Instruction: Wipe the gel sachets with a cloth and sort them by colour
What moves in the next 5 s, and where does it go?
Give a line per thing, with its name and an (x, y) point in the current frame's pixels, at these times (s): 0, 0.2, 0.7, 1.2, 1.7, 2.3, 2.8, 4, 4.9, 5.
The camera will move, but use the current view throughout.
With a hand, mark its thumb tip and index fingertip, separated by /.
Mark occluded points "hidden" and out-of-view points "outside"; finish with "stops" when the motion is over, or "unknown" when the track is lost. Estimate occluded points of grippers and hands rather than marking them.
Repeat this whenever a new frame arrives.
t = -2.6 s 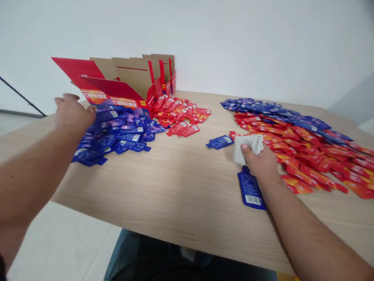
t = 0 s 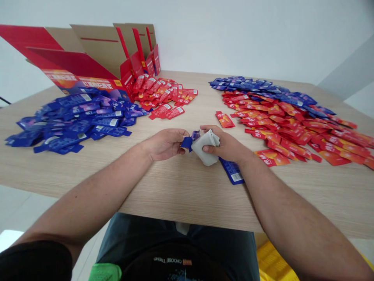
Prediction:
folded white cloth: (206, 148) (204, 151) (205, 151) (211, 142) (213, 131) (211, 134) (223, 123) (221, 128) (207, 139) (202, 138)
blue gel sachet: (192, 140) (190, 143) (190, 143) (196, 146) (199, 141) (194, 137) (197, 135) (199, 135) (188, 136) (188, 139)
left hand: (190, 142)/(189, 141) (187, 144)/(187, 142) (189, 132)/(185, 134) (192, 147)/(188, 145) (196, 145)/(192, 144) (188, 138)/(182, 138) (184, 136)/(178, 135) (187, 137)/(187, 128) (196, 141)/(193, 140) (195, 141)/(192, 139)
right hand: (202, 150)/(200, 137) (200, 154)/(199, 145) (201, 152)/(205, 147) (206, 139)/(204, 138) (207, 130)/(213, 132) (212, 127)/(213, 126) (220, 120)/(221, 120) (217, 124)/(216, 119) (202, 135)/(207, 135) (202, 134)/(207, 134)

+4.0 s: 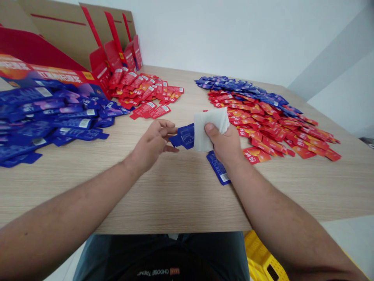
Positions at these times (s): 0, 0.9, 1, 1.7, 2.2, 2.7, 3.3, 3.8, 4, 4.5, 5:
folded white cloth: (209, 128) (195, 140) (190, 140) (210, 129) (202, 138) (198, 141) (198, 139) (205, 129) (223, 115) (231, 113) (223, 115)
blue gel sachet: (186, 137) (175, 139) (175, 141) (177, 132) outside hidden hidden hidden hidden hidden hidden
blue gel sachet: (219, 169) (219, 169) (219, 169) (219, 169) (219, 169) (219, 169) (219, 169) (219, 169) (219, 169) (225, 168) (193, 145)
left hand: (174, 140)/(174, 129) (183, 143)/(180, 142) (183, 143)/(180, 141) (165, 128)/(163, 127) outside (45, 109)/(47, 103) (32, 107)/(33, 89) (81, 126)/(91, 117) (147, 155)/(157, 150) (213, 152)/(206, 146) (179, 135)/(174, 134)
right hand: (205, 124)/(204, 119) (190, 137)/(196, 136) (190, 135)/(195, 134) (202, 129)/(208, 130) (196, 136)/(203, 138) (194, 139)/(200, 140) (195, 136)/(201, 139) (202, 128)/(208, 130) (221, 116)/(222, 116) (229, 111)/(230, 112) (220, 114)/(221, 115)

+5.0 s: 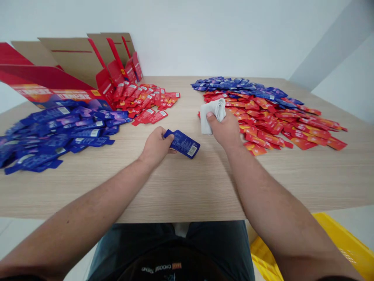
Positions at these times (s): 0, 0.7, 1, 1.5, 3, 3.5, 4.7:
folded white cloth: (212, 114) (196, 129) (191, 135) (183, 140) (202, 127) (198, 128) (197, 135)
blue gel sachet: (183, 144) (183, 144) (178, 139) hidden (181, 138) (179, 138) (185, 146)
left hand: (173, 136)/(169, 136) (174, 137)/(170, 137) (177, 138)/(174, 138) (181, 140)/(180, 141) (170, 139)/(168, 137) (168, 138)/(172, 135) (176, 144)/(176, 145)
right hand: (208, 114)/(211, 115) (189, 130)/(195, 130) (186, 135)/(192, 135) (183, 136)/(188, 134) (196, 127)/(199, 124) (194, 126)/(195, 126) (195, 135)/(198, 135)

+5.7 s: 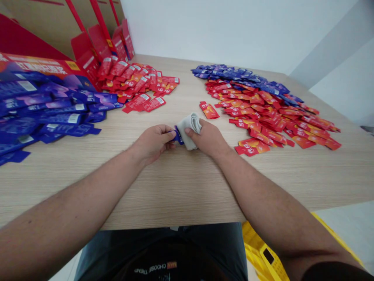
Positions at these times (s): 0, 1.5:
folded white cloth: (189, 130) (209, 119)
left hand: (178, 135)/(176, 135) (172, 130)/(170, 130)
right hand: (187, 130)/(191, 127) (202, 119)/(203, 116)

